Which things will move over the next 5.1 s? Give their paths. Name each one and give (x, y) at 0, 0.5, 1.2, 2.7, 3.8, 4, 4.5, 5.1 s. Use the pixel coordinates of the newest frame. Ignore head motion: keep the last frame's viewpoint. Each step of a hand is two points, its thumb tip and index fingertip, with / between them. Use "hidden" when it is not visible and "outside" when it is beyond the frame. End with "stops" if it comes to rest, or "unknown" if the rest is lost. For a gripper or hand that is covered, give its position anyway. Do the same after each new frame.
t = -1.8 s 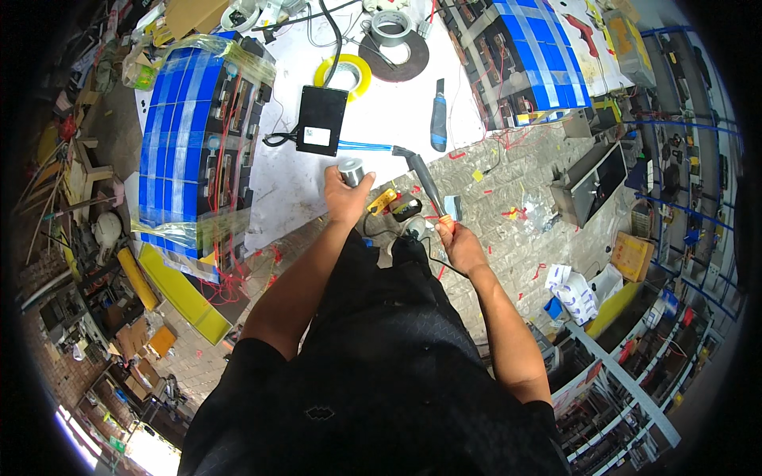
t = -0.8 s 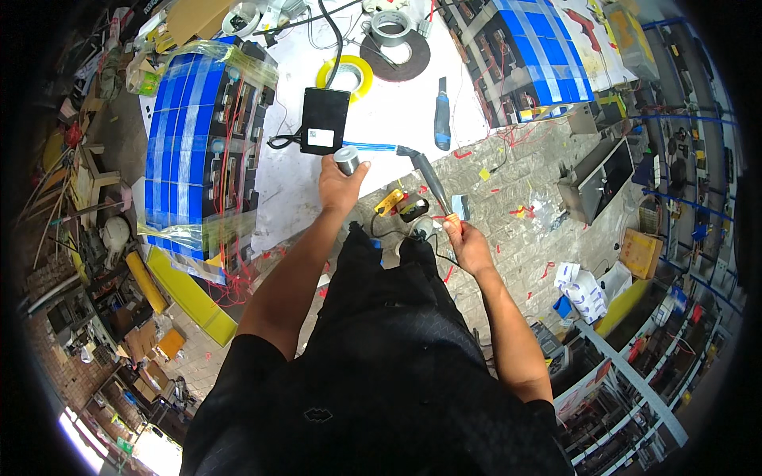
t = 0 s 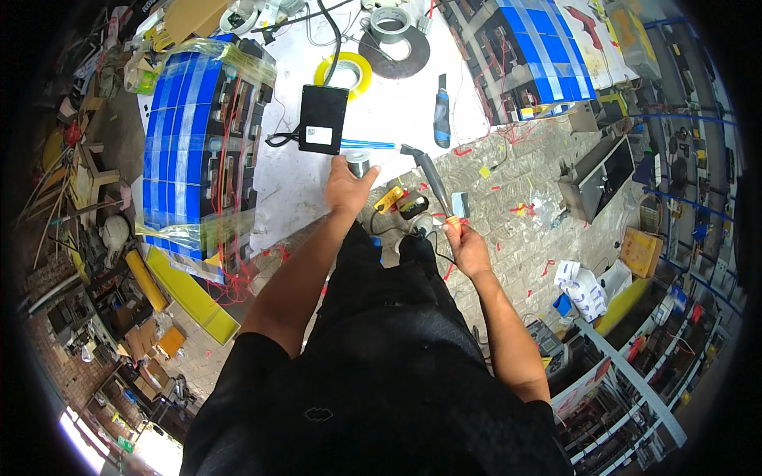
spool of solder wire: (358, 163) (367, 159) (370, 157) (373, 154) (341, 180) (316, 196) hidden hidden
left hand: (377, 170)/(350, 162) (384, 165)/(355, 158) (386, 164)/(358, 157) (390, 162)/(360, 154) (358, 185)/(337, 173) (331, 202)/(313, 187) (351, 172)/(351, 152) (365, 148)/(366, 148)

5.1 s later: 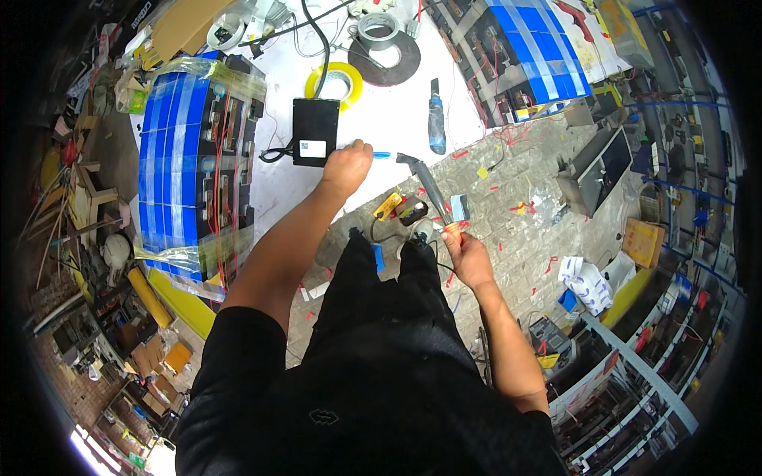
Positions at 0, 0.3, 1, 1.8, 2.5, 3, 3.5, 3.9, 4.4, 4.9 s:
soldering iron with orange handle: (442, 209) (447, 212) (457, 206) (457, 215) (453, 210) (458, 210) (452, 212) (451, 214) (450, 214) (436, 215)
left hand: (360, 158)/(361, 158) (361, 152)/(362, 150) (366, 143)/(366, 134) (369, 142)/(368, 133) (370, 142)/(370, 131) (372, 140)/(373, 135) (370, 135)/(367, 133) (368, 138)/(370, 132) (365, 145)/(368, 141) (360, 147)/(361, 148)
right hand: (444, 234)/(454, 247) (448, 238)/(459, 251) (454, 244)/(464, 261) (452, 252)/(462, 269) (448, 247)/(461, 266) (454, 248)/(458, 269) (448, 245)/(455, 262) (447, 246)/(455, 262) (450, 246)/(456, 262) (438, 241)/(444, 259)

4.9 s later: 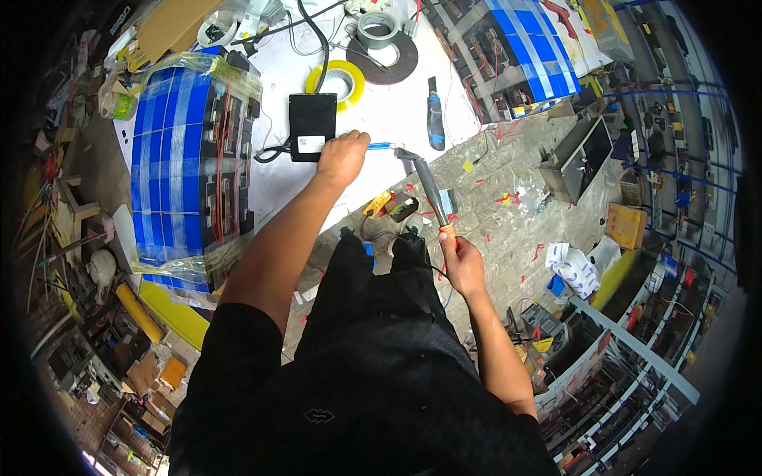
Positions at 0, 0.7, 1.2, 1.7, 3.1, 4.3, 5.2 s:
soldering iron with orange handle: (438, 209) (436, 200) (438, 198) (451, 196) (460, 197) (441, 204) (442, 198)
spool of solder wire: hidden hidden hidden hidden (389, 242) (318, 217) (346, 176)
left hand: (359, 146)/(359, 147) (358, 148)/(362, 149) (358, 147)/(362, 148) (337, 165)/(327, 143) (401, 238)/(409, 241) (342, 218)/(339, 213) (372, 177)/(359, 172)
right hand: (443, 234)/(448, 251) (441, 223)/(446, 239) (441, 221)/(446, 236) (458, 224)/(458, 244) (427, 241)/(442, 236) (447, 229)/(450, 243) (446, 223)/(451, 238)

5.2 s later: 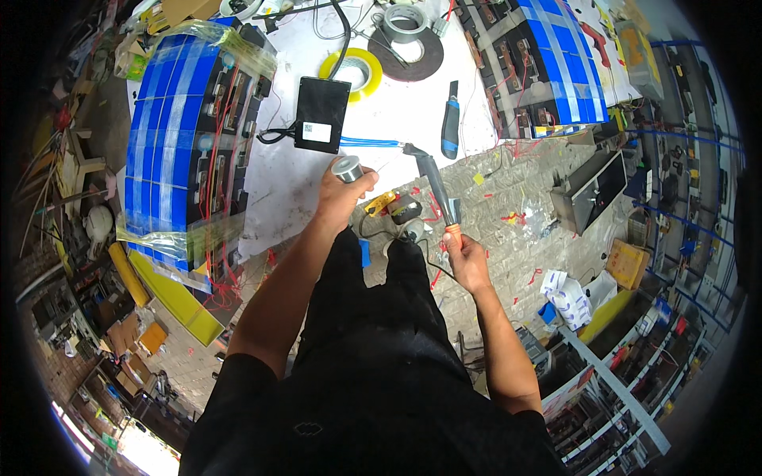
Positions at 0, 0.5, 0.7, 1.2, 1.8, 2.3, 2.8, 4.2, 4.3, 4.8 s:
spool of solder wire: (348, 170) (352, 169) (352, 168) (352, 169) (355, 166) (356, 166) (356, 166) (359, 163) (359, 163) (322, 190)
left hand: (375, 176)/(362, 169) (379, 175)/(367, 168) (379, 175)/(367, 168) (379, 174)/(365, 168) (382, 171)/(367, 165) (384, 172)/(369, 166) (386, 172)/(370, 164) (388, 169)/(372, 160) (387, 169)/(372, 160) (345, 195)/(328, 182)

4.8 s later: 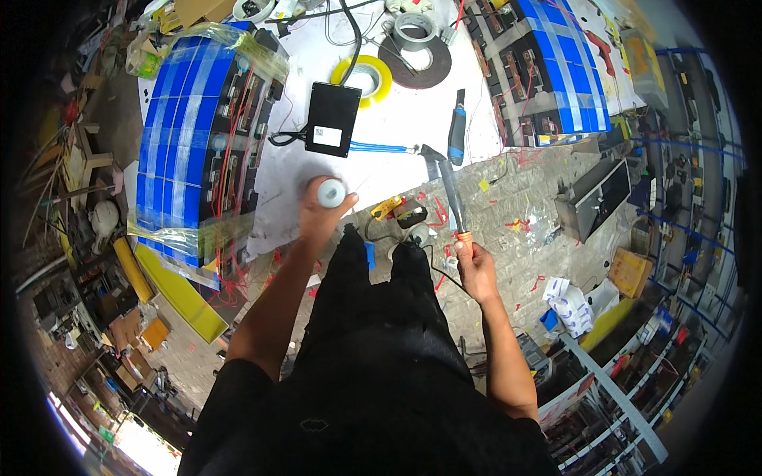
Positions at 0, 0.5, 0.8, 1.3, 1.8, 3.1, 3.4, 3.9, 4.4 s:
soldering iron with orange handle: (457, 215) (470, 233) (471, 238) (475, 254) (483, 264) (478, 267) stops
spool of solder wire: (331, 193) (303, 210) hidden hidden hidden hidden hidden hidden hidden
left hand: (354, 198)/(337, 185) (317, 219)/(298, 194) (358, 177)/(361, 158) (365, 150)/(368, 149) (372, 146)/(374, 138) (375, 135)/(378, 129) stops
right hand: (458, 243)/(457, 260) (466, 261)/(463, 275) (465, 269)/(462, 281) (468, 283)/(462, 293) (476, 293)/(470, 306) (467, 297)/(462, 309) stops

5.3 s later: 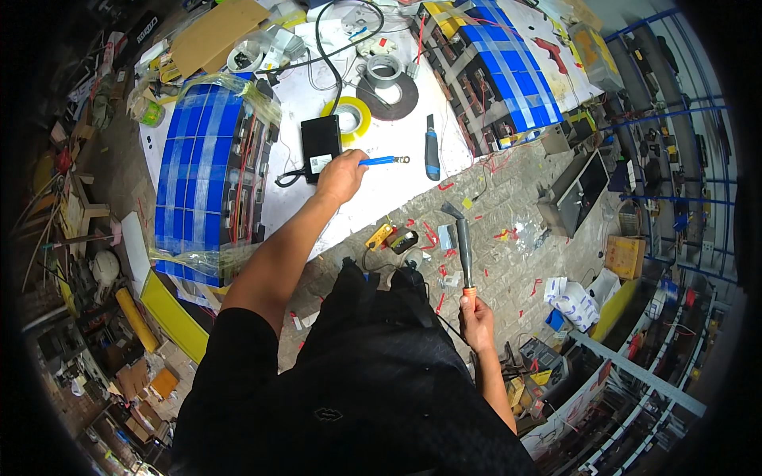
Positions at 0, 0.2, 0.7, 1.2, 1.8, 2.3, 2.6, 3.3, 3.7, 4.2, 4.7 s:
soldering iron with orange handle: (467, 270) (466, 270) (467, 269) (467, 269) (468, 270) (471, 274) (473, 276) (482, 283) stops
right hand: (463, 298)/(460, 308) (462, 297)/(459, 308) (463, 296)/(460, 308) (463, 296)/(462, 307) (464, 297)/(462, 310) (465, 300)/(464, 312) (468, 301)/(466, 313) (475, 306)/(474, 319) stops

